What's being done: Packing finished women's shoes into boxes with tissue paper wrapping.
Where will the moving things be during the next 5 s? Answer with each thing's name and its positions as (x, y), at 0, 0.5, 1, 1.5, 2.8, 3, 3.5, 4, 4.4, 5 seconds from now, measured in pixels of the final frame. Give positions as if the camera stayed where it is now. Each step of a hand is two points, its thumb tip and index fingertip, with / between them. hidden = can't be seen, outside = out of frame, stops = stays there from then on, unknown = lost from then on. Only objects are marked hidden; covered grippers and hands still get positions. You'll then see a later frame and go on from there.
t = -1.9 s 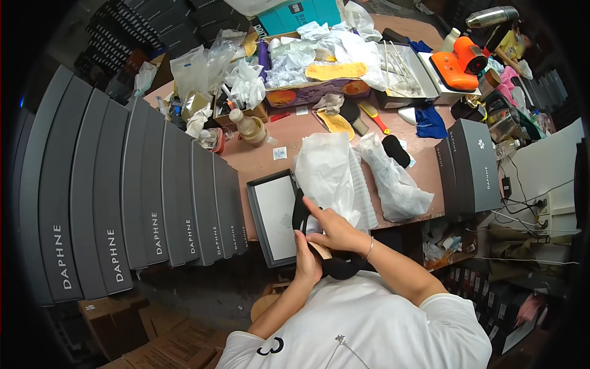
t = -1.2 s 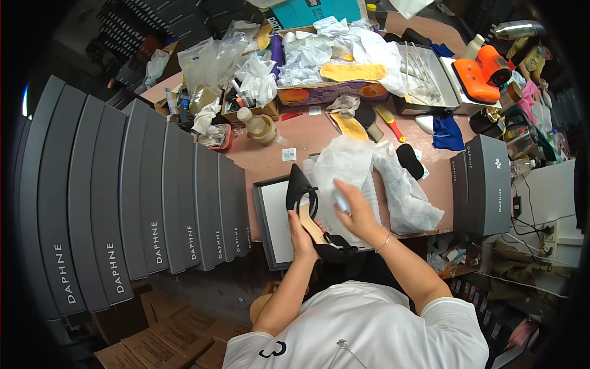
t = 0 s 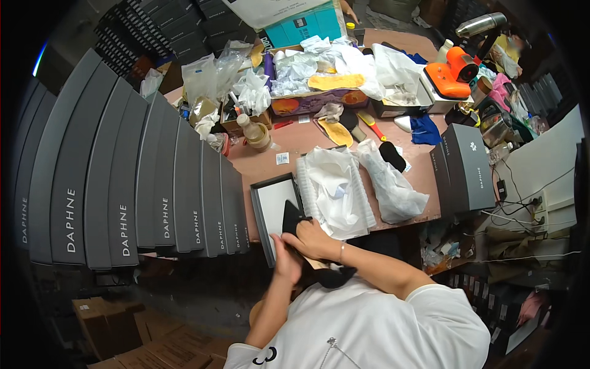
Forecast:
black high-heeled shoe: (311, 256) (321, 266) (321, 247) (326, 242) (312, 237) (312, 233) (320, 239) (326, 237) (278, 200) (278, 200)
white translucent shoe bag: (392, 185) (392, 185) (392, 185) (392, 185) (392, 185) (392, 185) (392, 185) (392, 185) (389, 178) (329, 183)
crumpled paper wad: (338, 190) (338, 190) (338, 190) (338, 190) (338, 190) (337, 189) (313, 220) (324, 217) hidden hidden
white toe insert: (349, 220) (349, 220) (336, 223) (322, 225) (308, 223) (307, 218) hidden hidden hidden hidden
left hand: (275, 231)/(296, 225) (288, 211)/(298, 212) (295, 235)/(327, 232) (317, 233)/(322, 225) (305, 234)/(317, 232) (300, 228)/(313, 226) (307, 230)/(316, 227) (319, 237)/(331, 238) (277, 208)/(271, 201) (315, 214)/(318, 205)
right hand: (287, 245)/(285, 237) (295, 259)/(301, 242) (339, 176)/(339, 169) (325, 224)/(328, 219) (327, 206)/(315, 188) (339, 197)/(331, 182) (316, 232)/(321, 214) (321, 224)/(323, 193) (377, 206)/(384, 183) (346, 209)/(351, 187)

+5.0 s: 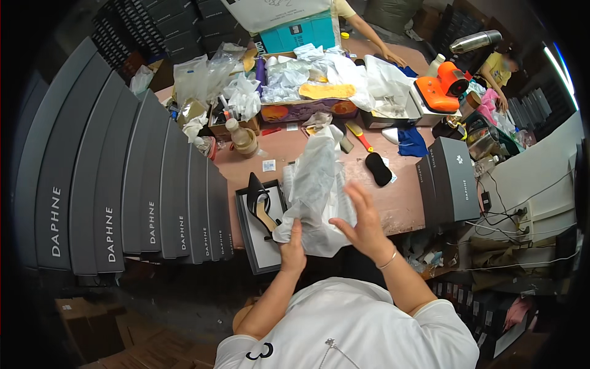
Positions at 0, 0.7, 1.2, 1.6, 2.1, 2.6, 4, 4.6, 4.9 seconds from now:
black high-heeled shoe: hidden hidden (356, 169) (318, 244) (302, 251) (301, 255) (301, 251) (310, 243) (307, 233)
white translucent shoe bag: (313, 192) (293, 242) (316, 190) (322, 186) stops
crumpled paper wad: hidden hidden hidden (332, 224) (293, 231) hidden (296, 234) (310, 226) (304, 212)
left hand: (299, 223)/(302, 214) (238, 222)/(255, 220) (334, 219)/(327, 215) (311, 214)/(334, 233) (272, 235)/(309, 233) (274, 238)/(308, 234) (275, 238)/(308, 232) (289, 225)/(317, 233) (288, 213)/(314, 220)
right hand: (331, 218)/(335, 197) (342, 237)/(340, 215) (394, 182)/(388, 187) (348, 197)/(348, 196) (308, 238)/(296, 226) (305, 246)/(294, 225) (304, 249)/(296, 230) (316, 244)/(306, 228) (307, 225)/(306, 215)

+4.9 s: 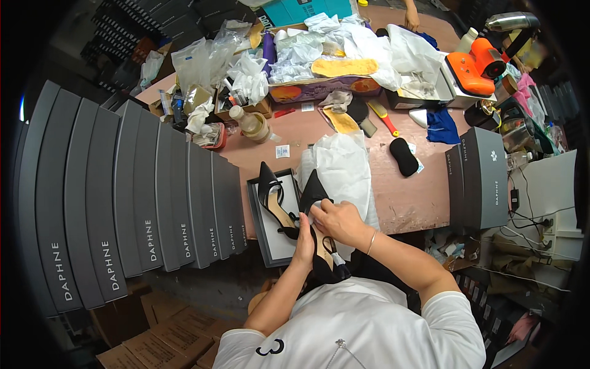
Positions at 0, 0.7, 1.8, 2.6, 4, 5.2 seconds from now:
black high-heeled shoe: (319, 232) (311, 232) (290, 235) (305, 263) (314, 249) (315, 245)
crumpled paper wad: (316, 210) (338, 189) hidden hidden hidden (329, 247)
white toe insert: hidden hidden hidden (335, 199) (310, 235) (311, 229)
left hand: (299, 211)/(328, 217) (281, 218)/(312, 216) (262, 224)/(295, 222) (279, 222)/(290, 221) (312, 240)/(322, 240) (303, 235)/(324, 232)
right hand: (320, 223)/(319, 213) (314, 219)/(310, 210) (329, 213)/(326, 197) (294, 275)/(297, 258) (337, 191)/(345, 180) (326, 249)/(327, 235)

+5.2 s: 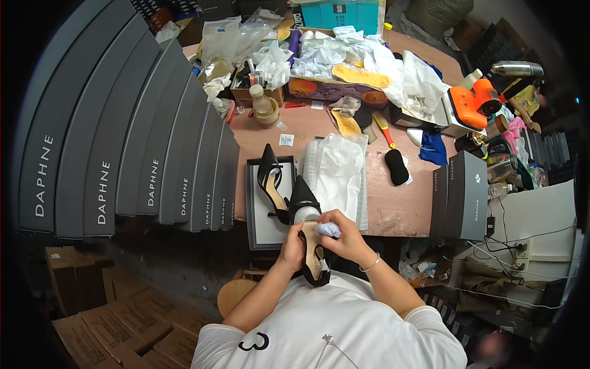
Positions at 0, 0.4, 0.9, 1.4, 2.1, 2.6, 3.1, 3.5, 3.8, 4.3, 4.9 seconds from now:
black high-heeled shoe: (272, 184) (272, 184) (272, 184) (272, 184) (272, 184) (274, 186) (273, 190) (282, 227) (287, 228) (322, 196) (320, 177)
black high-heeled shoe: (308, 232) (314, 245) (314, 245) (307, 241) (320, 239) (327, 198) (331, 177) (317, 219) (320, 222) (337, 188) (337, 188)
black oval sponge: (396, 167) (396, 167) (396, 167) (396, 167) (396, 167) (396, 167) (396, 167) (396, 167) (396, 167) (395, 162) (352, 127)
crumpled paper wad: (328, 230) (310, 223) (307, 220) (313, 236) (319, 216) hidden hidden hidden hidden hidden hidden
left hand: (299, 219)/(318, 221) (308, 229)/(310, 226) (302, 226)/(312, 227) (293, 226)/(314, 228) (320, 234)/(322, 229) (267, 210)/(280, 197) (283, 215)/(285, 209) (286, 230)/(293, 226) (286, 217)/(299, 220) (311, 204)/(311, 203) (323, 205)/(320, 198)
right hand: (322, 234)/(326, 219) (316, 230)/(318, 222) (313, 221)/(315, 216) (317, 241)/(317, 230) (319, 217)/(328, 191) (335, 193)/(328, 178) (335, 200)/(333, 192) (322, 225)/(314, 218) (326, 214)/(317, 214) (390, 170)/(398, 158) (359, 142)/(355, 127)

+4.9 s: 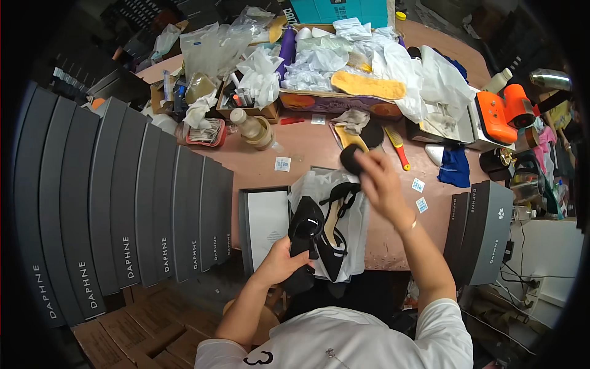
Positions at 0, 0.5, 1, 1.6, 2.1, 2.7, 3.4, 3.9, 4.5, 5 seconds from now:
black high-heeled shoe: (301, 242) (285, 267) (266, 253) (276, 252) (270, 252) (265, 262) (339, 258) (403, 259) (398, 250) (396, 271)
black high-heeled shoe: (333, 231) (333, 231) (333, 231) (333, 231) (333, 231) (333, 231) (333, 231) (288, 240) (236, 342) (236, 342)
black oval sponge: (353, 160) (323, 240) (279, 277) (309, 280) (316, 285) (359, 261) (409, 219) stops
left hand: (314, 254)/(312, 244) (291, 280)/(289, 270) (237, 238)/(272, 241) (242, 230)/(265, 224) (247, 256)/(271, 244) (251, 240)/(269, 251) (322, 258)/(322, 232) (278, 222)/(282, 206) (347, 175)/(344, 164) (336, 176)/(337, 175)
right hand: (363, 177)/(357, 160) (334, 259)/(315, 248) (288, 293)/(274, 280) (298, 297)/(314, 260) (301, 300)/(321, 264) (356, 266)/(367, 244) (347, 313)/(330, 282) (419, 292)/(379, 258) (383, 288)/(381, 256) (379, 309)/(376, 278)

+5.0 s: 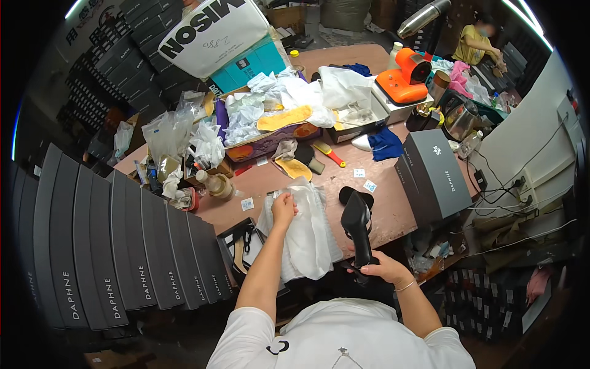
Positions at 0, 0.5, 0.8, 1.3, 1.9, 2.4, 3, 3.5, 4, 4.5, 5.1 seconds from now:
black high-heeled shoe: (359, 235) (360, 263) (322, 255) (337, 282) hidden hidden hidden hidden hidden hidden hidden
black high-heeled shoe: (242, 247) (242, 247) (242, 247) (242, 247) (242, 247) (242, 247) (242, 247) (242, 247) (242, 247) (242, 247) (245, 267)
white translucent shoe bag: (305, 232) (281, 170) (295, 222) (306, 234) (324, 242) (255, 210) (363, 241) (346, 232) (295, 229) (269, 236) (269, 236)
white translucent shoe bag: hidden (303, 241) (303, 241) (303, 241) (303, 241) (303, 241) (304, 226) (305, 223) (265, 157) (274, 282) (258, 336)
left hand: (290, 196)/(291, 195) (283, 204)/(278, 204) (285, 262)/(288, 258) (302, 254)/(304, 245) (350, 320)/(356, 307) (290, 257)/(275, 240) (287, 198)/(282, 188) (281, 188)/(274, 184) (234, 200)/(231, 196) (252, 318)/(244, 311) (253, 348)/(247, 345)
right hand: (362, 271)/(351, 251) (386, 317)/(352, 282) (329, 288)/(321, 263) (372, 303)/(340, 292) (309, 261)/(326, 230) (346, 261)/(340, 248) (365, 255)/(359, 245) (349, 250)/(345, 236) (298, 250)/(301, 233) (275, 313)/(277, 312) (252, 253)/(246, 246)

